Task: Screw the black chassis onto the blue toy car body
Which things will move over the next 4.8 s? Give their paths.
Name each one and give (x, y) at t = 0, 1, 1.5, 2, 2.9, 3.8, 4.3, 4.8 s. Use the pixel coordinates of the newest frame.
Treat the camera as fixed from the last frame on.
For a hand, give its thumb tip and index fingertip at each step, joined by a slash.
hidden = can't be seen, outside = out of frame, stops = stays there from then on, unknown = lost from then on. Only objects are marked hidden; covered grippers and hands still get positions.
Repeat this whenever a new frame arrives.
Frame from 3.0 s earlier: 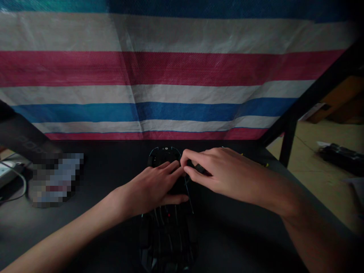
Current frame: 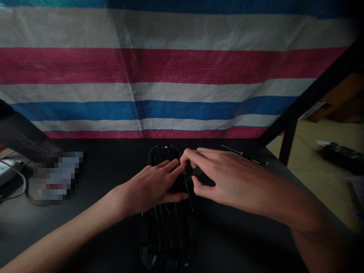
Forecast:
black-handled screwdriver: (189, 168) (206, 159) (198, 184) (198, 191) (196, 191) (195, 191) (196, 190) (197, 188)
left hand: (187, 199)/(188, 169) (186, 197)/(184, 183) (183, 191)/(184, 183) (185, 189)/(184, 181) (187, 191)/(184, 185) (187, 182)/(184, 181) (190, 178)/(188, 179) (194, 185)/(189, 183)
right hand: (195, 178)/(184, 168) (207, 156)/(200, 151) (194, 178)/(185, 171) (190, 184)/(184, 178) stops

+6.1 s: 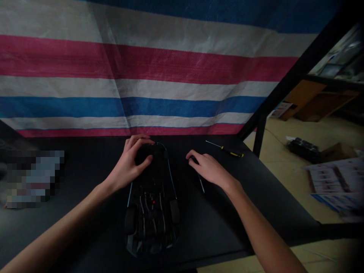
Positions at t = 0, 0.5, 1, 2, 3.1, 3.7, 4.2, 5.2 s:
black-handled screwdriver: (198, 171) (176, 148) (131, 163) (131, 164) stops
left hand: (152, 156)/(155, 145) (138, 168)/(138, 140) stops
right hand: (189, 162)/(186, 161) (175, 141)/(173, 147) (120, 164)/(129, 171) (126, 166)/(124, 165) (121, 169)/(121, 167) (122, 165)/(121, 164) (122, 165)/(119, 164) (122, 169)/(119, 169)

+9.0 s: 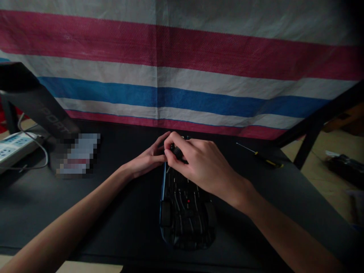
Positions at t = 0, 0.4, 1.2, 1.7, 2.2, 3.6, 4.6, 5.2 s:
right hand: (169, 155)/(166, 151) (168, 155)/(166, 152) (168, 156)/(164, 151) (166, 158)/(161, 152) (163, 161)/(157, 157) (167, 155)/(161, 152) (166, 154)/(163, 151) (169, 156)/(163, 151)

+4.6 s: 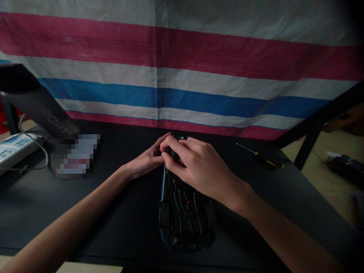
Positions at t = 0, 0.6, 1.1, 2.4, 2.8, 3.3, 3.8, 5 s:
black-handled screwdriver: (172, 155) (171, 154) (173, 160) (173, 159) (173, 158) (172, 160) (172, 159) (216, 172)
left hand: (170, 158)/(171, 135) (170, 160)/(172, 136) (170, 161)/(171, 136) (169, 161)/(171, 135) (169, 160)/(170, 135) (168, 161)/(172, 136) (168, 163)/(172, 136) (164, 159)/(172, 146)
right hand: (165, 155)/(163, 152) (169, 156)/(163, 151) (164, 162)/(162, 159) (164, 159)/(161, 160) (167, 159)/(162, 157) (166, 163)/(159, 159) (162, 162)/(162, 160) (209, 158)/(208, 156)

